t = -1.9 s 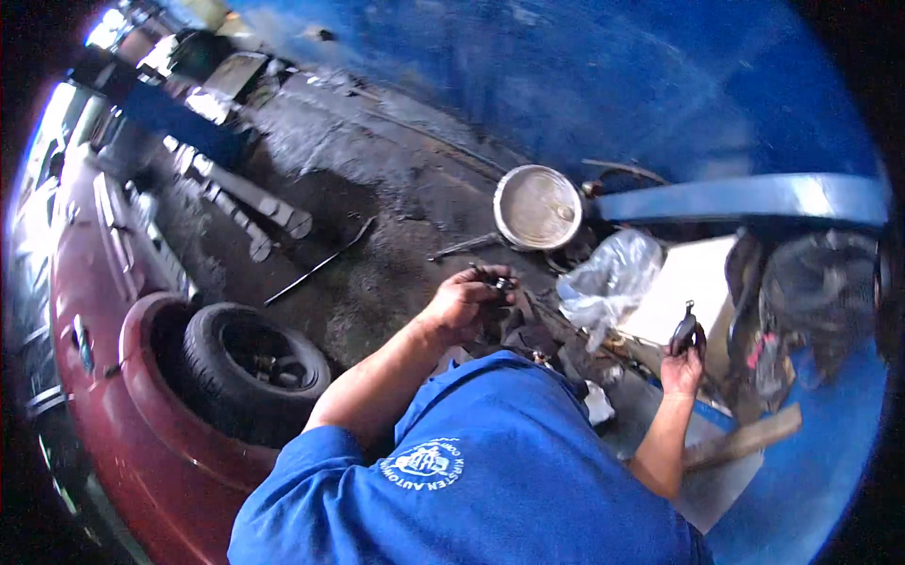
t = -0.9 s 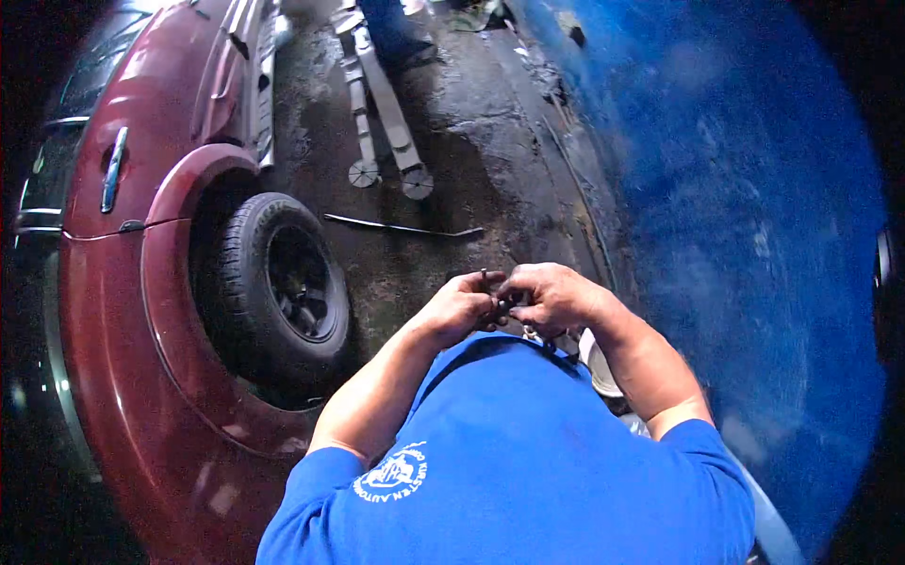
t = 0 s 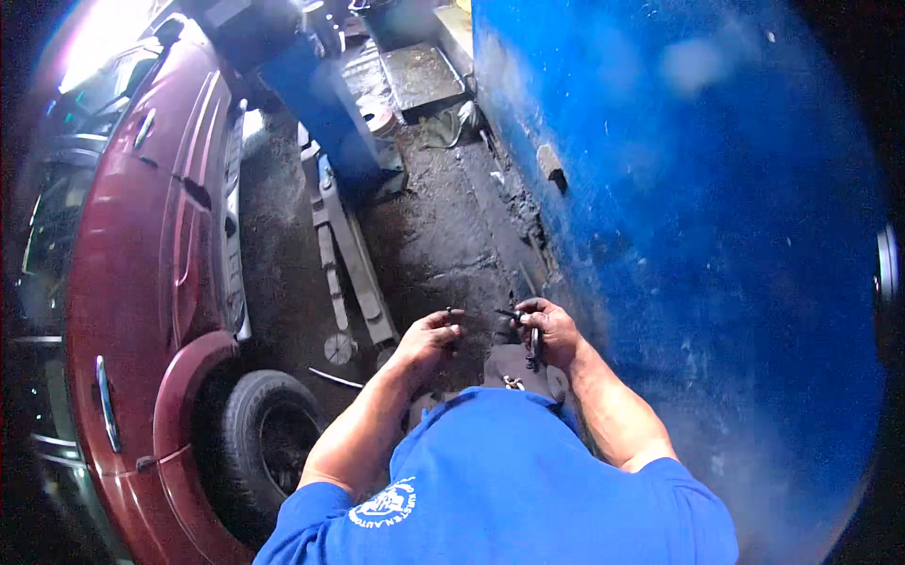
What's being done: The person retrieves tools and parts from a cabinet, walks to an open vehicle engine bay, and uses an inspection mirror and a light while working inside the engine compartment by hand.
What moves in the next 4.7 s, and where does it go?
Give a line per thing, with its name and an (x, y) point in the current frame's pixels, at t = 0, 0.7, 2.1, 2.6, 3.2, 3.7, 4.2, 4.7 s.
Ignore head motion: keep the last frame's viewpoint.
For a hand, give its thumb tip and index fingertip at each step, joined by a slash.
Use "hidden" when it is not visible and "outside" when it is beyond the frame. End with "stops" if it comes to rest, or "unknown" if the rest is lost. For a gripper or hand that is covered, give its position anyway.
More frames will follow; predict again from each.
round inspection mirror: (534, 345) (518, 168) (473, 33) (438, 3) outside outside outside outside
metal bit socket: (450, 316) (475, 138) (462, 25) (431, 2) outside outside outside outside
metal bit socket: (509, 314) (488, 142) (469, 28) (435, 2) outside outside outside outside
left hand: (459, 325)/(465, 313) (476, 139)/(482, 139) (461, 23)/(467, 27) (428, 0)/(432, 3) outside outside outside outside
right hand: (523, 315)/(519, 306) (496, 142)/(490, 139) (469, 27)/(473, 30) (435, 2)/(435, 2) outside outside outside outside

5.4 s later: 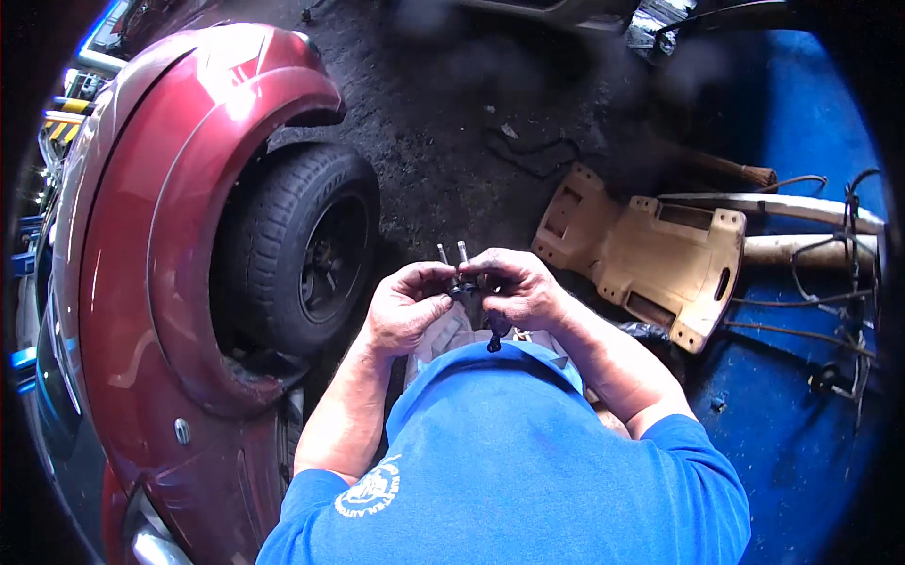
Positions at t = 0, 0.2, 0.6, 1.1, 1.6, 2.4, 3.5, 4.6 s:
round inspection mirror: (496, 323) (493, 246) (461, 73) outside outside outside outside outside
metal bit socket: (450, 273) (457, 194) (421, 46) outside outside outside outside outside
metal bit socket: (465, 268) (471, 191) (436, 44) outside outside outside outside outside
left hand: (449, 299)/(452, 268) (455, 216)/(462, 191) (416, 53)/(420, 39) outside outside outside outside outside
right hand: (485, 299)/(464, 270) (484, 213)/(468, 187) (444, 55)/(438, 42) outside outside outside outside outside

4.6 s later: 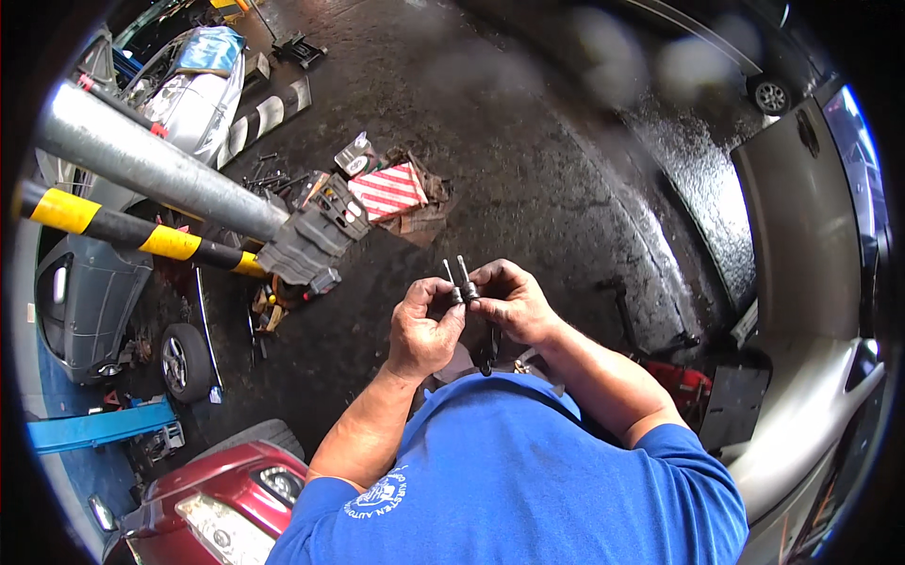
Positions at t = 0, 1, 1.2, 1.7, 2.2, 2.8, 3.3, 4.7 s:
round inspection mirror: (492, 343) (435, 1) outside outside outside outside outside outside
metal bit socket: (454, 285) outside outside outside outside outside outside outside
metal bit socket: (467, 282) outside outside outside outside outside outside outside
left hand: (459, 303)/(452, 287) (415, 3)/outside outside outside outside outside outside outside
right hand: (474, 302)/(476, 280) outside outside outside outside outside outside outside

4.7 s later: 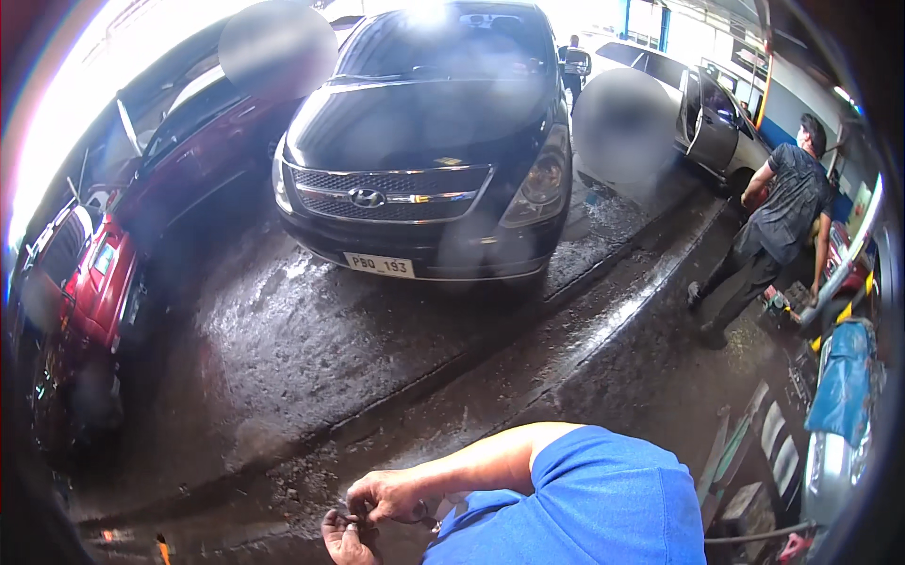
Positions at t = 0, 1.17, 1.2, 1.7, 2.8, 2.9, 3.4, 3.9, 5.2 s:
round inspection mirror: (421, 514) outside outside hidden hidden hidden hidden hidden outside
metal bit socket: (346, 523) outside outside outside hidden hidden hidden hidden hidden
metal bit socket: (359, 517) outside outside outside hidden hidden hidden hidden outside
left hand: (348, 527)/(339, 511) outside outside outside unknown
right hand: (372, 518)/(357, 512) outside outside outside unknown

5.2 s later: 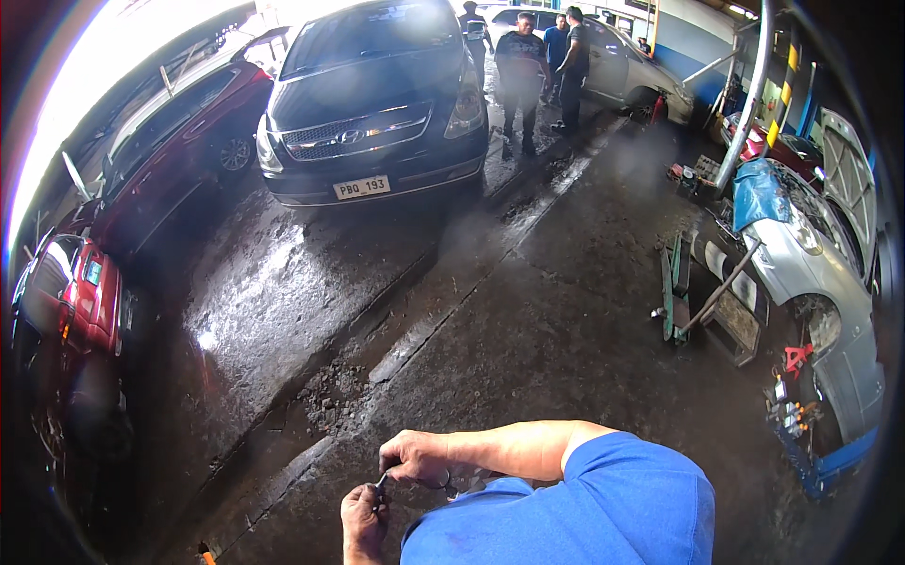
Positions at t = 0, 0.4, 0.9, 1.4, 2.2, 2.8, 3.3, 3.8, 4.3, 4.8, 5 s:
round inspection mirror: (438, 479) (412, 480) (313, 538) (261, 530) (180, 511) (134, 548) (113, 550) hidden hidden hidden hidden
metal bit socket: (375, 500) (345, 495) (276, 546) (230, 543) (178, 529) outside hidden hidden hidden hidden hidden
metal bit socket: (383, 479) (358, 479) (274, 537) (229, 531) (174, 519) (137, 559) hidden hidden hidden hidden hidden
left hand: (368, 479)/(378, 485) (358, 489)/(348, 485) (269, 535)/(275, 535) (232, 541)/(229, 536) (175, 524)/(178, 523) (138, 563)/(141, 561) unknown
right hand: (394, 475)/(389, 469) (366, 471)/(364, 469) (277, 530)/(276, 525) (233, 527)/(233, 524) (171, 514)/(173, 513) (134, 554)/(135, 553) unknown

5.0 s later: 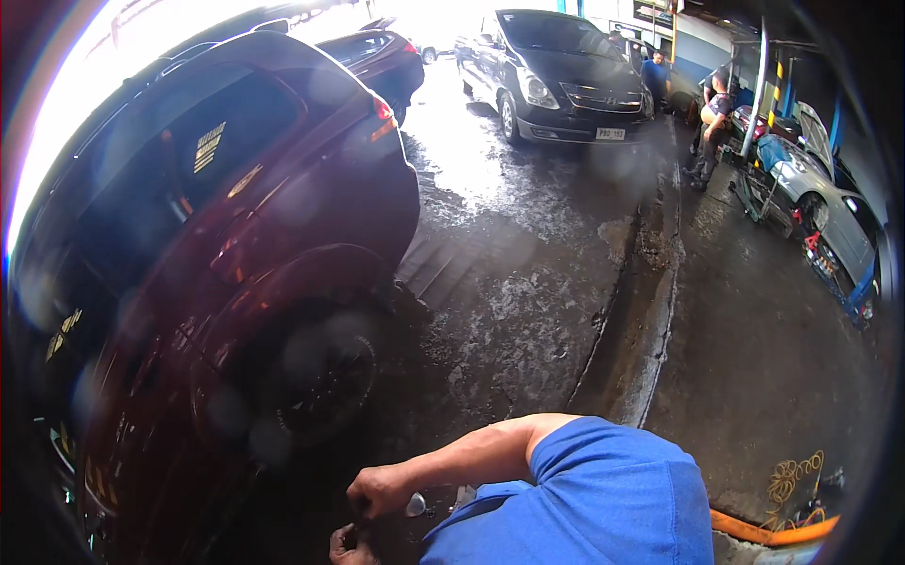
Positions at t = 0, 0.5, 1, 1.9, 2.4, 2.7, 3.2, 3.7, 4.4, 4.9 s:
round inspection mirror: (414, 504) (321, 559) outside outside outside outside hidden hidden hidden hidden
left hand: (360, 536)/(354, 526) (289, 549)/(287, 541) outside outside outside outside unknown
right hand: (372, 516)/(364, 511) (282, 546)/(279, 540) outside/(244, 564) outside outside outside unknown

